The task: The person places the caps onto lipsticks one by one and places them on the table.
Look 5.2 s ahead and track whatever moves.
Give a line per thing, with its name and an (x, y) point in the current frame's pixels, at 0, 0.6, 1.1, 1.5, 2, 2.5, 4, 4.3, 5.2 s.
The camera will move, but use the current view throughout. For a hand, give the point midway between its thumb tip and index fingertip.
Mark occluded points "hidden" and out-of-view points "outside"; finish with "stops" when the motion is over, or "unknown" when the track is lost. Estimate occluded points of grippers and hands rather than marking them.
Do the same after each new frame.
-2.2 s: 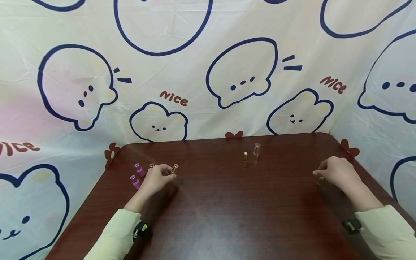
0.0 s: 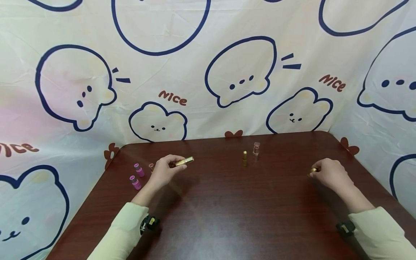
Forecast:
gold lipstick base: (185, 161) (189, 159) (192, 159) (196, 158) (202, 157) (206, 157) (215, 160) stops
gold lipstick cap: (314, 170) (289, 162) (271, 159) (260, 158) (248, 157) (238, 156) (228, 159) stops
left hand: (181, 164) (186, 161) (190, 160) (194, 159) (200, 158) (204, 158) (216, 162) stops
right hand: (307, 174) (286, 162) (268, 160) (256, 159) (243, 158) (234, 157) (224, 159) stops

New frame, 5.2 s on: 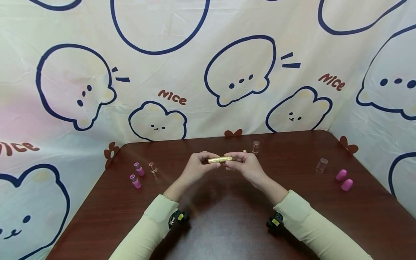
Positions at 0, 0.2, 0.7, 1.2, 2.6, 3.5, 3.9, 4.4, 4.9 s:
gold lipstick base: (214, 160) (213, 160) (213, 158) (219, 157) (227, 163) stops
left hand: (216, 162) (214, 162) (202, 164) (187, 171) (138, 191) (129, 183) (131, 182) (133, 185) (132, 185)

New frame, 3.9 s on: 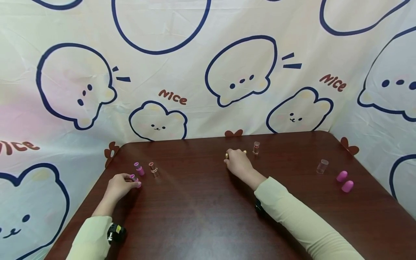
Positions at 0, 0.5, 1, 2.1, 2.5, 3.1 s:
pink lipstick base: (135, 181) (135, 180) (134, 180) (138, 174) (143, 172) (156, 169)
left hand: (131, 182) (133, 185) (132, 185) (135, 180) (141, 178) (152, 174)
right hand: (222, 159) (222, 159) (223, 156) (251, 150) (269, 151) (291, 155)

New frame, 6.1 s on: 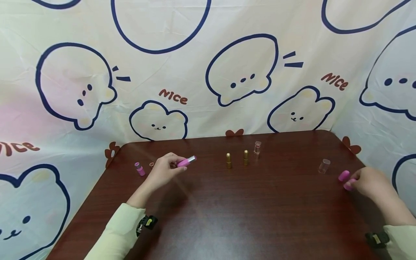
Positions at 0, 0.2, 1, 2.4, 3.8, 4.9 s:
pink lipstick base: (186, 162) (188, 161) (200, 160) (214, 159) (221, 162) (221, 164)
pink lipstick cap: hidden (344, 180) (308, 168) (256, 162) (240, 162) (236, 164)
left hand: (182, 165) (185, 164) (197, 163) (211, 161) (219, 164) (221, 165)

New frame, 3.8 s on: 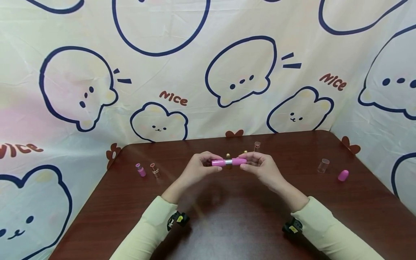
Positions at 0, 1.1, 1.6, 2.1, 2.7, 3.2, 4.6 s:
pink lipstick base: (220, 162) (221, 165) (221, 165) (221, 166) (235, 165) (249, 160) (263, 165)
pink lipstick cap: (239, 162) (234, 164) (234, 164) (233, 164) (245, 161) (258, 156) (266, 158)
left hand: (218, 164) (221, 165) (221, 166) (220, 167) (201, 168) (181, 170) (132, 175)
right hand: (235, 162) (230, 164) (230, 165) (229, 164) (241, 161) (253, 156) (261, 156)

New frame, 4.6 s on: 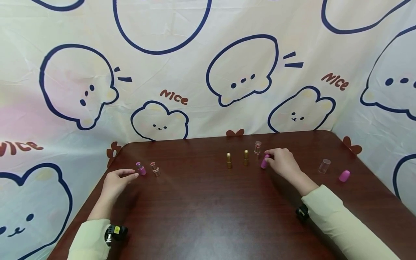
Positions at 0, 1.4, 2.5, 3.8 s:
right hand: (262, 156) (260, 156) (261, 155) (304, 151)

